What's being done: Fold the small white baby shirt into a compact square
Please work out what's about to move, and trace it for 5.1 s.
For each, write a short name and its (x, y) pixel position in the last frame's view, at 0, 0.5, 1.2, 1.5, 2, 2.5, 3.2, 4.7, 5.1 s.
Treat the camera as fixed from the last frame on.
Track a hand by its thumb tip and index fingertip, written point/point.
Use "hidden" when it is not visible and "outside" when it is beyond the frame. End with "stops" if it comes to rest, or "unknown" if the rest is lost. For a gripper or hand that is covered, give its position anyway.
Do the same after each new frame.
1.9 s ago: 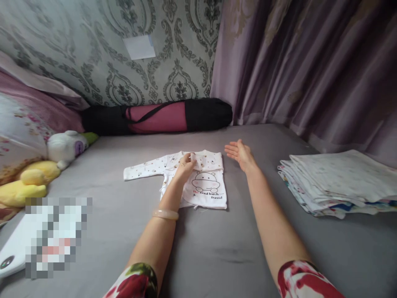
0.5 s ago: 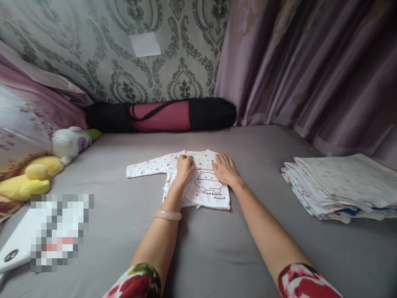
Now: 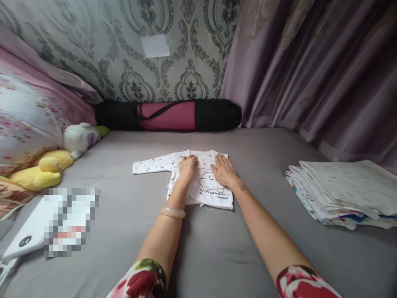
left hand: (197, 163)/(199, 161) (194, 165)/(196, 157) (178, 160)/(181, 155) (175, 159)/(179, 156) (155, 162)/(155, 162) (146, 167)/(136, 166) (141, 158)/(138, 159) (176, 161)/(174, 151) (180, 174)/(184, 157)
right hand: (212, 165)/(216, 157) (202, 165)/(202, 155) (192, 163)/(194, 156) (186, 165)/(190, 157) (183, 162)/(187, 153) (176, 164)/(181, 155) (170, 165)/(174, 155) (202, 154)/(200, 154) (210, 157)/(209, 157)

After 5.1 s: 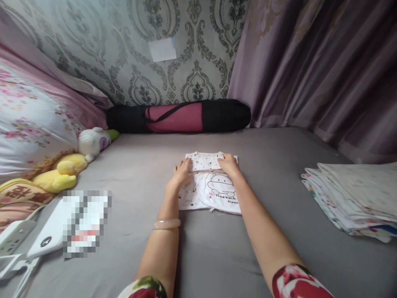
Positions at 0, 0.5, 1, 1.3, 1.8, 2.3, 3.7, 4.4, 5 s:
small white baby shirt: (210, 181) (209, 180) (209, 182) (209, 181) (208, 181) (210, 180) (210, 185) (211, 184) (210, 167)
left hand: (188, 177)/(192, 159) (189, 168)/(192, 159) (197, 164)/(193, 157) (197, 163)/(192, 157) (194, 162)/(189, 156) (201, 165)/(195, 158) (182, 214)/(185, 210) (180, 198)/(185, 195) (184, 160)/(187, 157)
right hand: (219, 159)/(217, 159) (221, 156)/(220, 155) (200, 167)/(199, 158) (206, 164)/(211, 156) (216, 160)/(222, 153) (218, 161)/(222, 155) (242, 216)/(235, 215) (245, 204)/(236, 202) (237, 161)/(235, 157)

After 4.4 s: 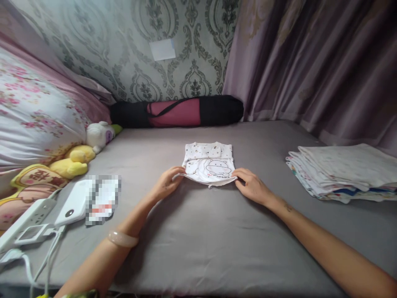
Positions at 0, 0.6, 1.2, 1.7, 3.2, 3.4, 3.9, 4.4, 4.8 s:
small white baby shirt: (209, 164) (208, 153) stops
left hand: (183, 176)/(187, 175) (185, 147)/(187, 145) (187, 143)/(189, 140) (188, 145)/(185, 145) (205, 148)/(204, 144) (204, 149)/(202, 144) (205, 150)/(203, 146) (200, 148)/(195, 144) (199, 148)/(194, 144)
right hand: (238, 179)/(230, 178) (231, 147)/(230, 144) (228, 143)/(229, 142) (230, 146)/(232, 148) (209, 151)/(208, 144) (210, 150)/(210, 144) (211, 151)/(210, 145) (215, 149)/(218, 143) (216, 149)/(219, 144)

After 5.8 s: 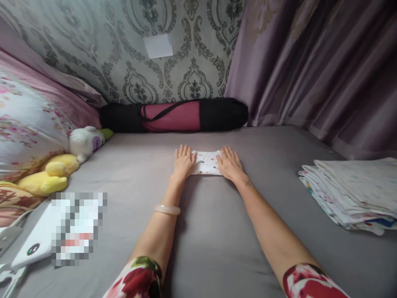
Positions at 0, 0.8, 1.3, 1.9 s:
left hand: (196, 155)/(191, 149) (205, 158)/(203, 153) (200, 157)/(202, 153) (197, 158)/(195, 153)
right hand: (218, 157)/(222, 150) (211, 161)/(211, 153) (204, 163)/(202, 155) (217, 158)/(221, 153)

